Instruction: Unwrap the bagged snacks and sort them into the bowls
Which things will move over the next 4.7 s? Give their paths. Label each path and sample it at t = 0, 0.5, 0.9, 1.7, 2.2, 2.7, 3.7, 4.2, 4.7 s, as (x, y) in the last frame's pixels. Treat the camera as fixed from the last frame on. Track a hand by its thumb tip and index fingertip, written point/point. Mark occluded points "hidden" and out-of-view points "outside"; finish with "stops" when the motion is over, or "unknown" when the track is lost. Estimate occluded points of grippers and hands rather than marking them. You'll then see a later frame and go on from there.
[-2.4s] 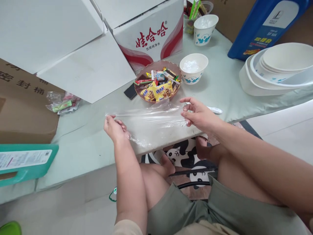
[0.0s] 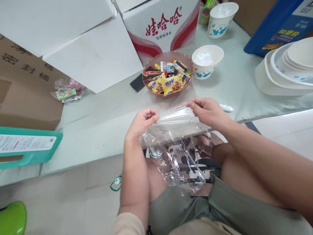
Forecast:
clear plastic wrapper: (175, 144) (182, 131) (170, 122) (184, 108) (177, 110) (181, 117) (178, 131) (174, 106) (175, 99)
left hand: (163, 117)/(158, 117) (160, 125)/(158, 119) (148, 108)/(142, 107) (160, 116)/(156, 110) (143, 111)/(139, 111) (144, 107)/(150, 113) (156, 128)/(157, 107) (169, 115)/(170, 106) (167, 113)/(164, 106)
right hand: (186, 104)/(188, 110) (195, 94)/(195, 100) (198, 99)/(198, 92) (199, 100)/(202, 95) (207, 99)/(210, 99) (210, 88)/(205, 105) (185, 122)/(181, 109) (180, 111)/(184, 108) (182, 108)/(188, 107)

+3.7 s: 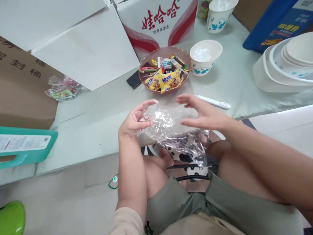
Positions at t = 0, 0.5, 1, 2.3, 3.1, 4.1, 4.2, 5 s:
clear plastic wrapper: (175, 129) (171, 103) (173, 96) (176, 110) (174, 112) (181, 108) (198, 94) (202, 65)
leaf-print paper bowl holding clear plastic: (205, 57) (205, 57) (205, 57) (205, 57) (205, 57) (205, 57) (205, 57) (206, 64)
left hand: (152, 126)/(153, 104) (165, 112)/(167, 104) (164, 110)/(162, 103) (169, 112)/(160, 93) (168, 111)/(165, 105) (174, 112)/(174, 106) (169, 108)/(168, 104) (152, 98)/(145, 89)
right hand: (182, 120)/(178, 107) (178, 109)/(181, 106) (180, 106)/(185, 104) (182, 110)/(185, 101) (187, 109)/(185, 108) (186, 111)/(187, 107) (197, 97)/(199, 96) (194, 71)/(198, 76)

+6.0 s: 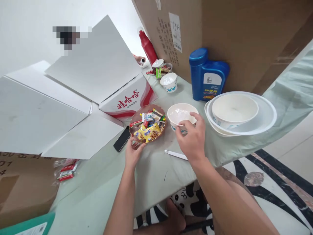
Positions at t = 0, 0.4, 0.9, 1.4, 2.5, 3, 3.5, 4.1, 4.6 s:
brown translucent bowl of snacks: (148, 124) (171, 100) (174, 87) (171, 84) stops
leaf-print paper bowl holding clear plastic: (182, 117) (190, 113) (185, 116) (187, 114) (180, 93) (180, 87) (184, 92) stops
left hand: (146, 143)/(137, 142) (168, 116)/(160, 114) (172, 101)/(165, 100) (169, 95)/(161, 94) (185, 100)/(174, 96) (185, 97)/(174, 89) (138, 169)/(134, 162) (141, 171)/(141, 163) (137, 168)/(139, 163)
right hand: (178, 127)/(177, 126) (185, 122)/(185, 121) (182, 123)/(180, 122) (186, 123)/(183, 119) (185, 123)/(187, 111) (183, 123)/(185, 111) (174, 131)/(173, 123) (147, 175)/(143, 172) (144, 168)/(140, 164)

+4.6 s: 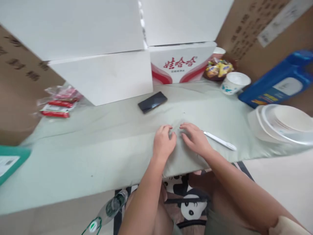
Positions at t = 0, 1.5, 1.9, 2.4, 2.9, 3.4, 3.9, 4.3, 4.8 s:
empty leaf-print paper bowl: hidden hidden (198, 107) (154, 124) (149, 124) stops
left hand: (171, 133)/(173, 128) (158, 135)/(162, 136) (146, 135)/(149, 133) (135, 133)/(133, 128) (119, 131)/(117, 125) (129, 136)/(123, 132) (168, 137)/(168, 137) (145, 140)/(145, 142) (110, 139)/(110, 140)

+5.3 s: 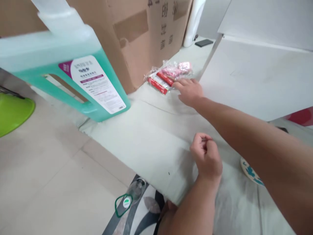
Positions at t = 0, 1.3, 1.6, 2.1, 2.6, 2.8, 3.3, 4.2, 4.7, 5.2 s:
clear bag of red snack sticks: (163, 79) (192, 121) (187, 119) (194, 120) (190, 121) (186, 117) (233, 118) outside outside outside
clear snack bag with white label: (158, 84) (183, 122) (179, 119) (189, 117) stops
left hand: (216, 137)/(212, 142) (194, 143)/(188, 134) (190, 137)/(169, 128) (204, 134)/(198, 119) (198, 134)/(187, 119) (195, 131)/(182, 120) (236, 148)/(223, 125) outside outside unknown
right hand: (181, 91)/(174, 86) (219, 122)/(215, 123) (198, 116)/(198, 114) (196, 118)/(198, 115) (198, 116)/(203, 111) (197, 112)/(199, 105) (234, 121)/(239, 112) outside unknown

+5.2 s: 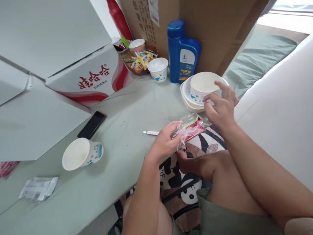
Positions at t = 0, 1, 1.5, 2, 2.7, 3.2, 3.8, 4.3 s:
clear bag of red snack sticks: (190, 129) (217, 107) (158, 133) (137, 146) (107, 169) (109, 177) (118, 172) (123, 174)
stack of large leaf-print paper bowls: (206, 88) (278, 61) (209, 90) (213, 90) (213, 90) (213, 90) (213, 90) hidden
white plastic bowl: (201, 102) (209, 83) (143, 104) (132, 119) (123, 116) stops
white utility knife: (152, 133) (152, 133) (152, 133) (152, 133) (152, 133) (144, 144) (126, 157) (128, 158)
left hand: (180, 133)/(183, 126) (204, 115)/(208, 102) (154, 138)/(152, 125) (133, 153)/(133, 142) (103, 177)/(103, 168) (104, 186)/(107, 172) (118, 185)/(120, 168) (120, 185)/(125, 171)
right hand: (209, 102)/(206, 100) (266, 98)/(262, 76) (210, 103)/(202, 104) (154, 140)/(149, 138) (147, 137)/(144, 128) (146, 147)/(147, 146) (122, 168)/(121, 157) (125, 170)/(120, 157)

